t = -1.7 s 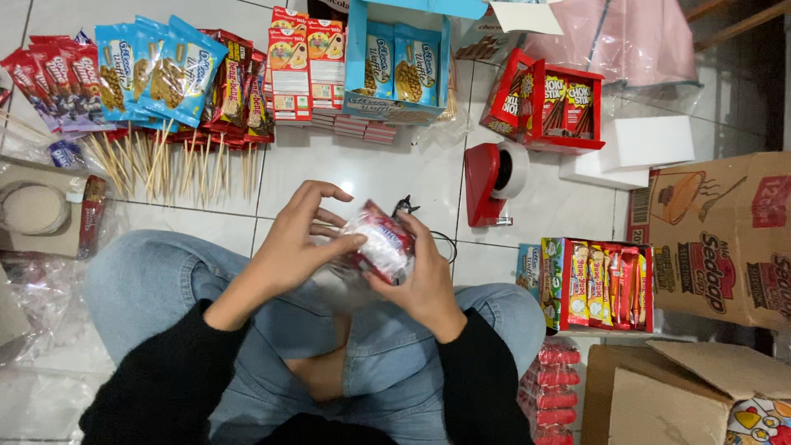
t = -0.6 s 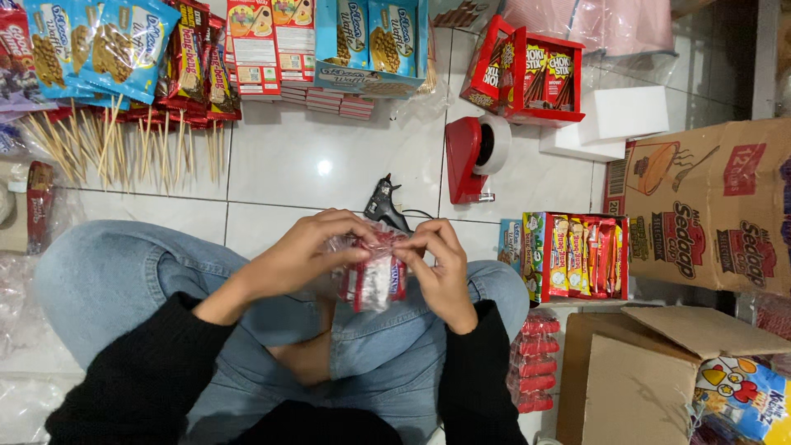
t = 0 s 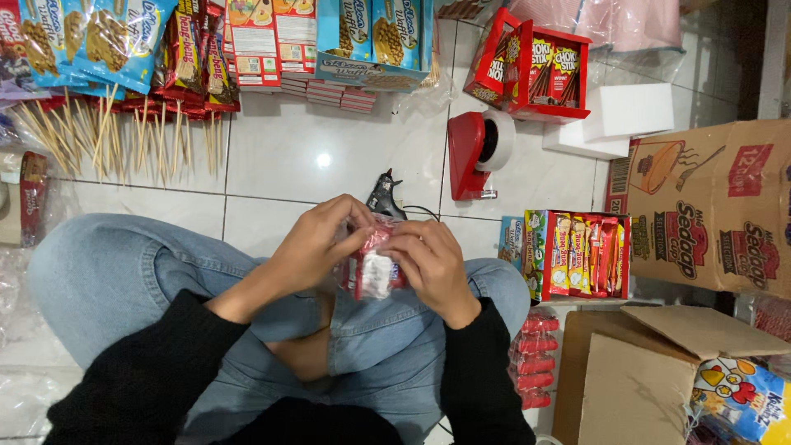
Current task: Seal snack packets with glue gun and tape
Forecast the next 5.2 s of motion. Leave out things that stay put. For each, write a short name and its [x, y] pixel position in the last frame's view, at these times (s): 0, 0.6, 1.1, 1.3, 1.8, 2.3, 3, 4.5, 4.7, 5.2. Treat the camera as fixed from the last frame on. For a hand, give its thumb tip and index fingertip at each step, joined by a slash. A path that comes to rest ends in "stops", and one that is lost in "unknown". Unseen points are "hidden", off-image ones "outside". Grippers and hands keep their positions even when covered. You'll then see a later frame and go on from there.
strip of red snack packets: [373, 266] [374, 266] [374, 258] [376, 259] [364, 271] [368, 272] [366, 261] [385, 232] [393, 213] [389, 228]
clear plastic wrapper: [374, 256] [382, 251] [382, 245] [385, 244] [378, 256] [386, 255] [386, 242] [402, 236] [406, 234] [418, 230]
left hand: [372, 234]/[366, 230] [384, 234]/[369, 229] [382, 238]/[367, 228] [381, 243]/[371, 231] [381, 245]/[373, 233] [390, 249]/[388, 245] [386, 225]/[390, 224] [393, 273]/[407, 218] [375, 248]/[376, 237] [377, 257]/[374, 257]
right hand: [384, 249]/[383, 244] [371, 273]/[386, 264] [378, 275]/[382, 262] [382, 265]/[388, 264] [379, 274]/[385, 270] [392, 275]/[398, 268] [391, 256]/[390, 253] [418, 258]/[431, 258] [431, 255]/[447, 255] [455, 230]/[470, 199]

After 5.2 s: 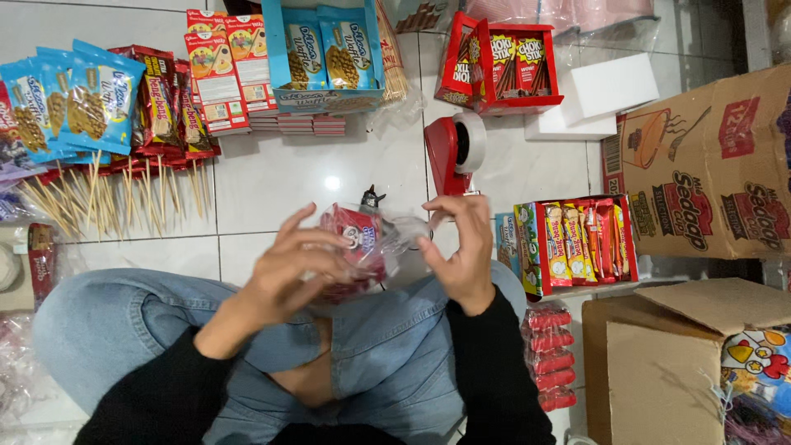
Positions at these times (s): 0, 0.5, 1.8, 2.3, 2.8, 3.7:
strip of red snack packets: [352, 247] [350, 257] [281, 237] [270, 306] [336, 226] [338, 248]
clear plastic wrapper: [381, 245] [354, 254] [308, 223] [293, 299] [346, 225] [352, 227]
left hand: [345, 277]/[340, 277] [347, 267]/[327, 235] [219, 170]/[220, 184] [397, 235]/[324, 220] [364, 236]/[322, 149] [310, 204]/[325, 209]
right hand: [416, 240]/[430, 205] [376, 268]/[397, 272] [414, 240]/[411, 221] [378, 264]/[384, 201] [385, 201]/[381, 204] [323, 246]/[344, 205]

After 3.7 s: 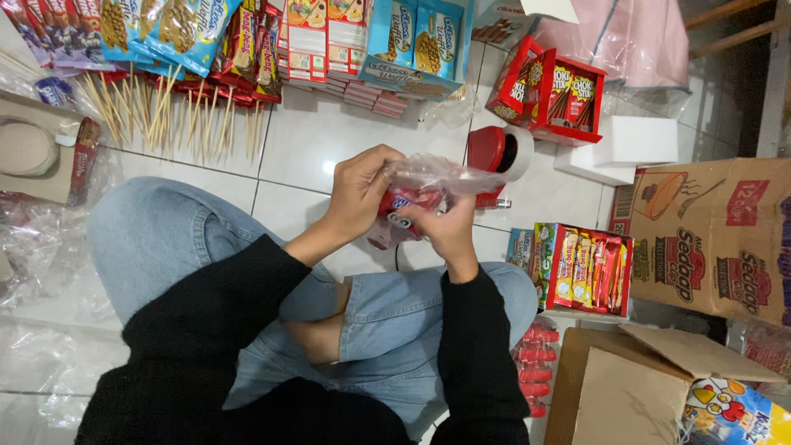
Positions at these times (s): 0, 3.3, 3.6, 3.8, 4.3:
strip of red snack packets: [408, 208] [294, 179] [274, 158] [308, 169] [334, 206]
black glue gun: [427, 184] [427, 184] [427, 184] [427, 184] [409, 202]
left hand: [397, 161]/[407, 169] [174, 95]/[214, 69] [74, 156]/[97, 84] [258, 180]/[250, 114] [340, 243]/[334, 212]
right hand: [394, 203]/[421, 171] [407, 201]/[401, 156] [441, 199]/[433, 199] [432, 208]/[435, 205] [394, 192]/[405, 184]

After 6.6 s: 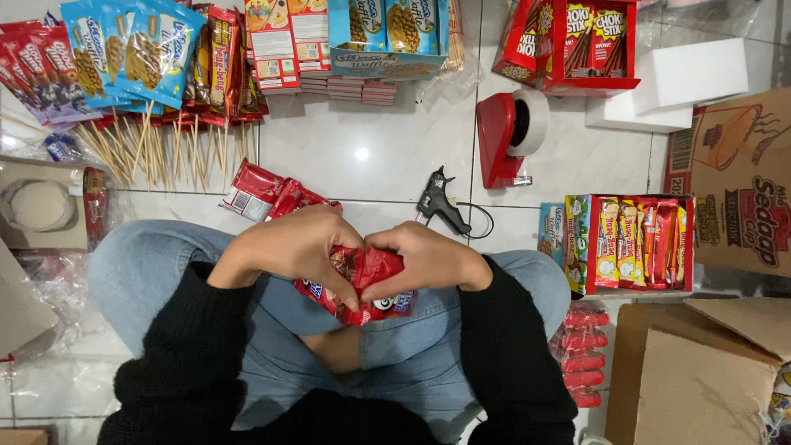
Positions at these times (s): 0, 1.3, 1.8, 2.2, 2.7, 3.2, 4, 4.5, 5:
strip of red snack packets: [309, 235] [298, 212] [279, 189] [330, 220] [352, 244] [347, 248] [333, 249] [322, 230] [329, 223]
red panda snack packet: [386, 287] [407, 257] [423, 195] [419, 193] stops
red panda snack packet: hidden hidden hidden [402, 214] [417, 270] [415, 277] [403, 293] [411, 308] [418, 310]
left hand: [361, 316]/[332, 283] [358, 265]/[347, 250] [373, 198]/[357, 191] [368, 240]/[358, 222] [377, 276]/[346, 259] [389, 279]/[354, 268] [394, 258]/[368, 277] [383, 318]/[351, 292] [367, 337]/[351, 294]
right hand: [367, 296]/[368, 271] [388, 257]/[397, 262] [342, 261]/[354, 177] [409, 222]/[418, 179] [377, 259]/[384, 253] [382, 242]/[389, 266] [392, 239]/[375, 257] [385, 318]/[399, 304] [389, 331]/[417, 303]

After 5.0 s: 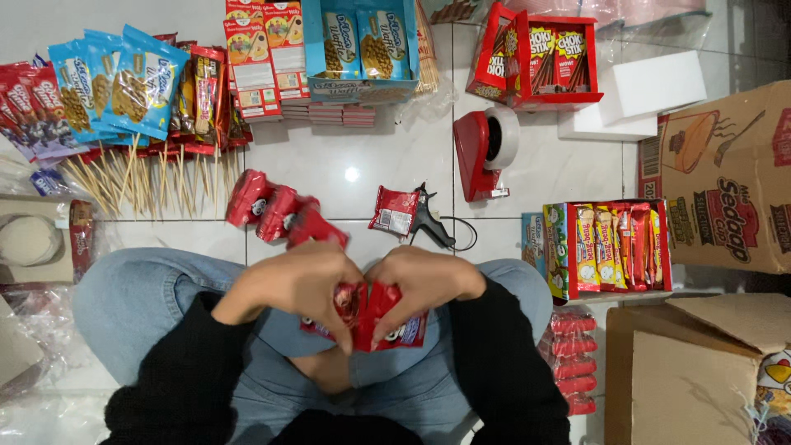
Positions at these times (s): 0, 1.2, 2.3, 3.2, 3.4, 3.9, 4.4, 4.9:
strip of red snack packets: [309, 241] [281, 219] [314, 244] [320, 259] [322, 272] [329, 271] [328, 275] [319, 273]
red panda snack packet: [395, 319] [444, 209] [363, 232] stops
left hand: [351, 350]/[334, 309] [315, 249]/[300, 231] [341, 291]/[349, 263] [374, 275]/[349, 278] [360, 325]/[331, 301] [366, 306]/[324, 288] [363, 305]/[318, 290] [351, 328]/[318, 299]
right hand: [371, 343]/[398, 315] [421, 197]/[420, 188] [351, 285]/[331, 223] [364, 247]/[381, 268] [363, 319]/[390, 297] [363, 300]/[378, 299] [354, 303]/[391, 304] [356, 320]/[378, 303]

